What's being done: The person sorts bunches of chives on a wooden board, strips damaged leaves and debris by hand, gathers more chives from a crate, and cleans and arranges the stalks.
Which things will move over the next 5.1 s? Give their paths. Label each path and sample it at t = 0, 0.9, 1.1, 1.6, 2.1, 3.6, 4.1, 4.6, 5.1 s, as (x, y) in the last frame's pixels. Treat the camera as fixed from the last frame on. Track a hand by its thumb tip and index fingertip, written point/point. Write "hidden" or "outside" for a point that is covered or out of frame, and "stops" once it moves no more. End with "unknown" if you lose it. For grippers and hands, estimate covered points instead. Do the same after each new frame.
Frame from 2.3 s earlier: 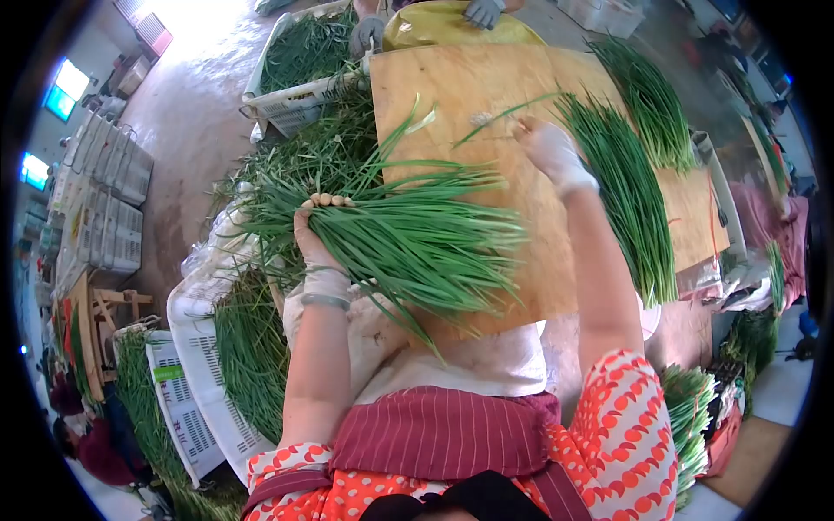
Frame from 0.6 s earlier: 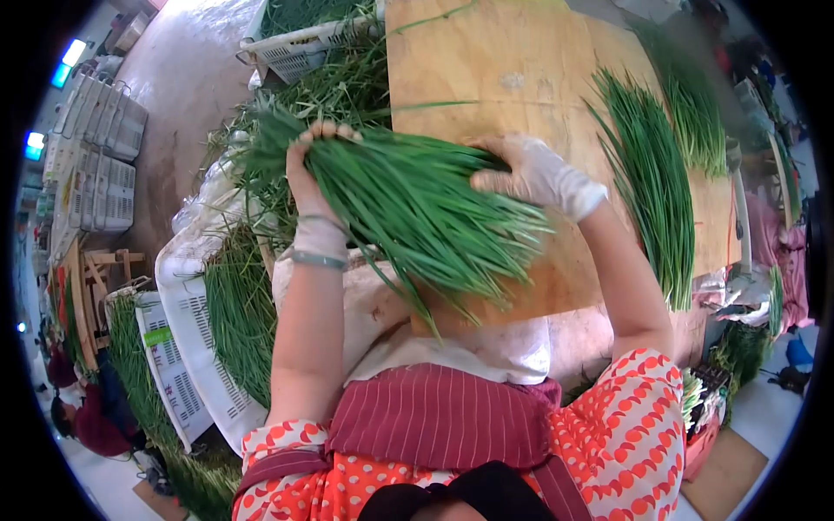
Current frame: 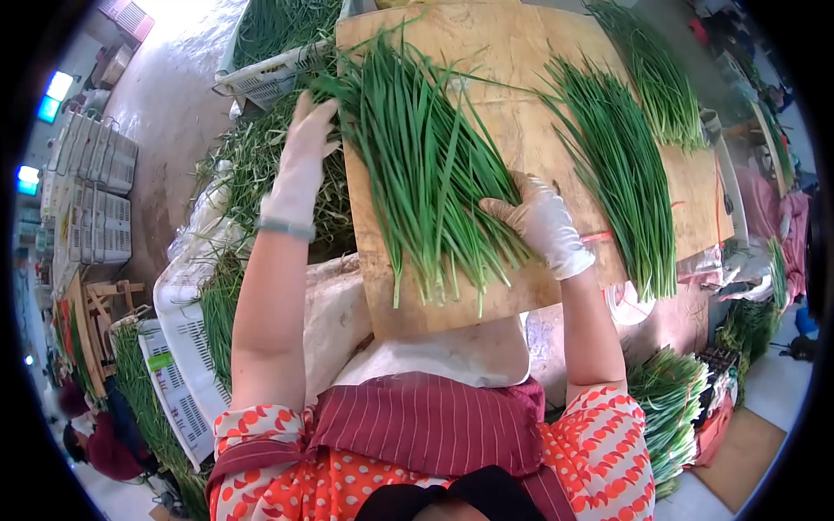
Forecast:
bunch of green chives: (420, 169) (304, 142) (392, 158) (410, 176) (408, 184) (265, 166) (250, 171) (371, 116) (259, 136)
left hand: (332, 99)/(308, 97) (298, 202)/(302, 181) (355, 190)/(369, 183) (362, 211)/(390, 216) (360, 201)/(385, 201) (274, 221)/(276, 208) (257, 210)/(261, 196) (361, 178)/(358, 167) (292, 200)/(284, 178)
right hand: (485, 207)/(511, 175) (313, 226)/(343, 172) (429, 196)/(438, 174) (388, 310)/(410, 271) (410, 253)/(421, 252) (290, 203)/(305, 177) (262, 190)/(281, 165) (371, 166)/(385, 159) (295, 177)/(315, 140)

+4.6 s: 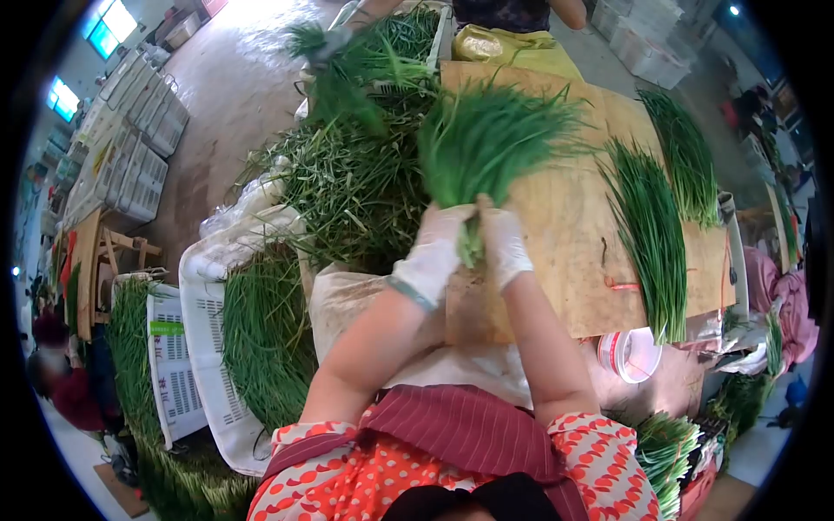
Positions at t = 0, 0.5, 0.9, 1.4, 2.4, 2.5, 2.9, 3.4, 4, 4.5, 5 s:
bunch of green chives: (482, 154) (401, 137) (511, 206) (527, 218) (503, 206) (498, 202) (492, 203) (492, 203) (492, 203) (499, 194) (497, 197)
left hand: (473, 201)/(466, 192) (430, 200)/(421, 180) (521, 271)/(521, 262) (518, 263)/(522, 260) (513, 257)/(499, 209) (516, 268)/(501, 218) (534, 264)/(550, 228) (524, 263)/(535, 228) (519, 262)/(522, 230) (512, 262)/(513, 237) (510, 261)/(521, 238)
right hand: (478, 194)/(484, 192) (440, 181)/(451, 159) (569, 251)/(587, 232) (514, 305)/(540, 259) (519, 167)/(524, 165) (511, 166)/(517, 168) (542, 148)/(538, 148) (496, 93)/(498, 97) (526, 176)/(519, 179) (489, 211)/(495, 199) (515, 182)/(514, 187)

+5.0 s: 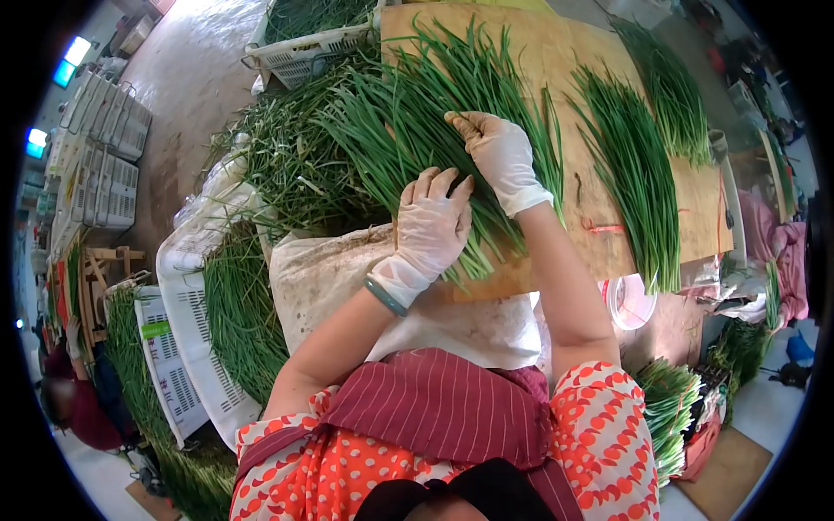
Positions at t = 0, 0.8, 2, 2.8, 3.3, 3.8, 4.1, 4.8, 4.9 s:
bunch of green chives: (440, 137) (463, 146) (456, 142) (449, 137) (440, 148) (433, 139) (459, 156) stops
left hand: (460, 207)/(469, 179) (488, 214)/(511, 187) (498, 207)/(531, 188) (491, 213)/(506, 180) (468, 225)/(466, 184) (467, 228)/(461, 190) (465, 226)/(462, 188) (468, 221)/(466, 201) (468, 220)/(467, 201)
right hand: (455, 118)/(459, 123) (572, 288)/(565, 271) (532, 216)/(534, 206) (496, 262)/(474, 244) (490, 158)/(497, 121) (450, 161)/(455, 153) (485, 175)/(491, 168) (577, 285)/(571, 272) (579, 289)/(570, 275)

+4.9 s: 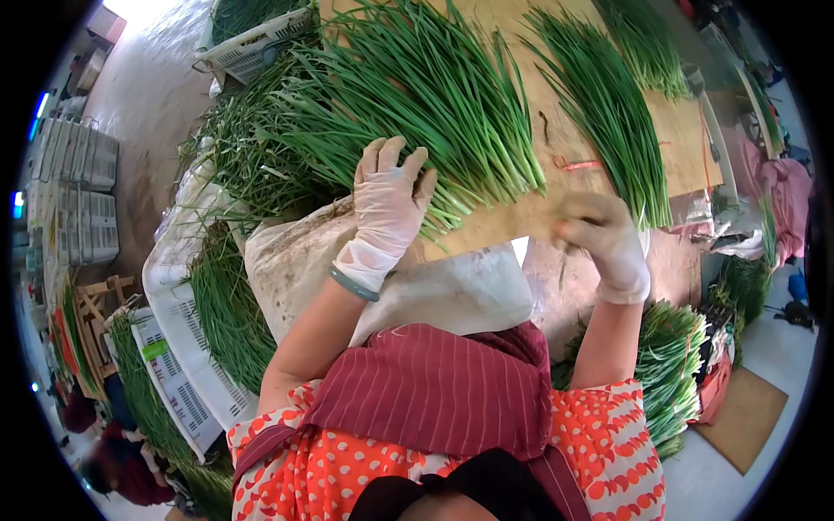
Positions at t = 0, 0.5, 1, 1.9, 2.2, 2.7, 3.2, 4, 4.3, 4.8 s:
bunch of green chives: (414, 107) (414, 107) (414, 109) (386, 114) (386, 114) (386, 114) (386, 114) (360, 103) (351, 102) (351, 102)
left hand: (427, 173)/(422, 153) (416, 165)/(423, 150) (435, 164)/(438, 146) (431, 165)/(428, 156) (429, 165)/(425, 157) (428, 168)/(444, 130) (428, 169)/(447, 133) (483, 186)/(495, 163) (482, 187)/(487, 170) (476, 192)/(492, 168)
right hand: (553, 225)/(541, 212) (459, 253)/(461, 240) (504, 148)/(521, 126) (537, 115)/(541, 117) (469, 58)/(476, 42) (500, 113)/(503, 106) (524, 46)/(526, 42) (470, 39)/(463, 40) (419, 2)/outside outside

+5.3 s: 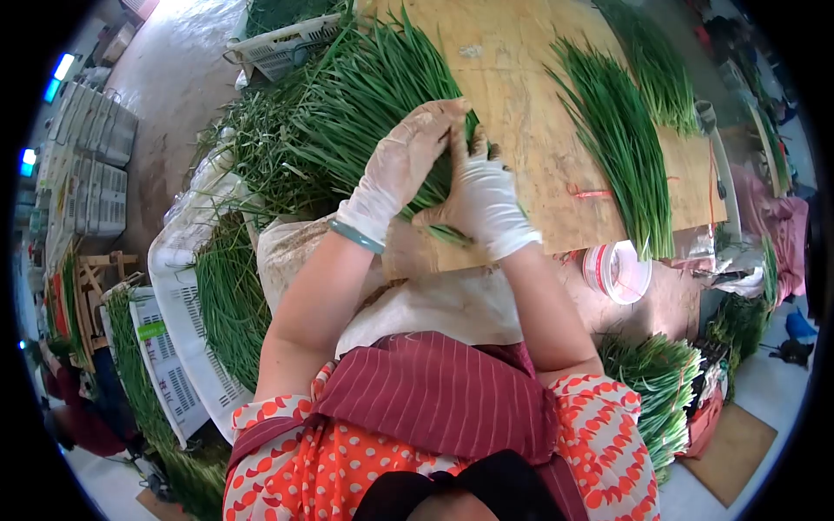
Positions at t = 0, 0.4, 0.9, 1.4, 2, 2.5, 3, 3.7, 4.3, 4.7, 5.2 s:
bunch of green chives: (388, 120) (410, 137) (410, 137) (410, 137) (378, 127) (375, 135) (297, 171) (444, 25) (409, 36) (421, 121) (492, 107)
left hand: (422, 115)/(456, 103) (365, 220)/(366, 189) (423, 222)/(465, 180) (419, 219)/(449, 188) (418, 213)/(430, 167) (353, 221)/(370, 205) (291, 162)/(313, 151) (458, 98)/(428, 33) (439, 61)/(421, 40) (427, 113)/(431, 110) (492, 87)/(507, 98)
right hand: (420, 215)/(469, 114) (492, 175)/(502, 124) (494, 213)/(494, 198) outside (417, 205)/(463, 119) (418, 207)/(470, 115) (292, 198)/(330, 122) (411, 117)/(455, 35) (402, 100)/(425, 40) (418, 149)/(442, 112) (509, 180)/(541, 110)

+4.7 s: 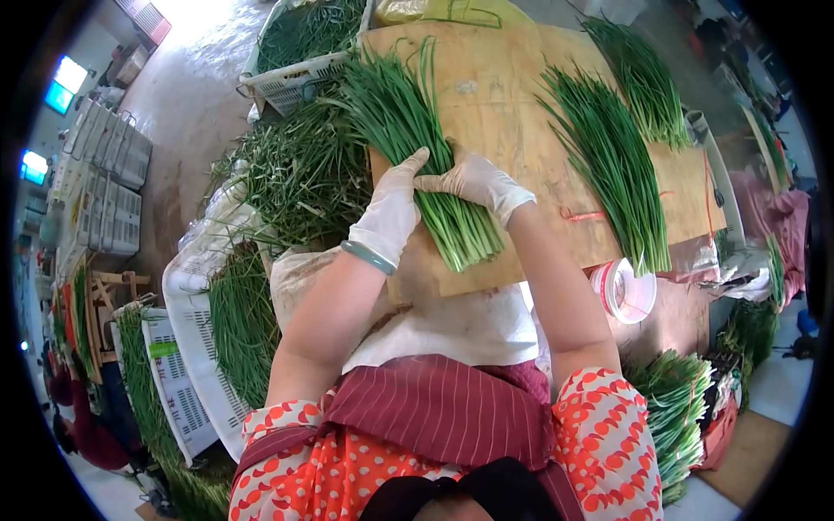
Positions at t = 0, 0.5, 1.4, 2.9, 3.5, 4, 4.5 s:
bunch of green chives: (420, 156) (483, 141) (612, 170) (600, 151) stops
left hand: (424, 149)/(428, 146) (478, 123)/(494, 131) (622, 169)/(626, 174) (588, 201)/(580, 194) (239, 321)/(242, 316) (263, 394)/(266, 393) (297, 389)/(290, 403)
right hand: (415, 183)/(439, 148) (496, 207)/(527, 140) (613, 224)/(653, 160) (627, 208)/(665, 169) (463, 304)/(472, 302) (296, 141)/(302, 137) (230, 302)/(229, 297)

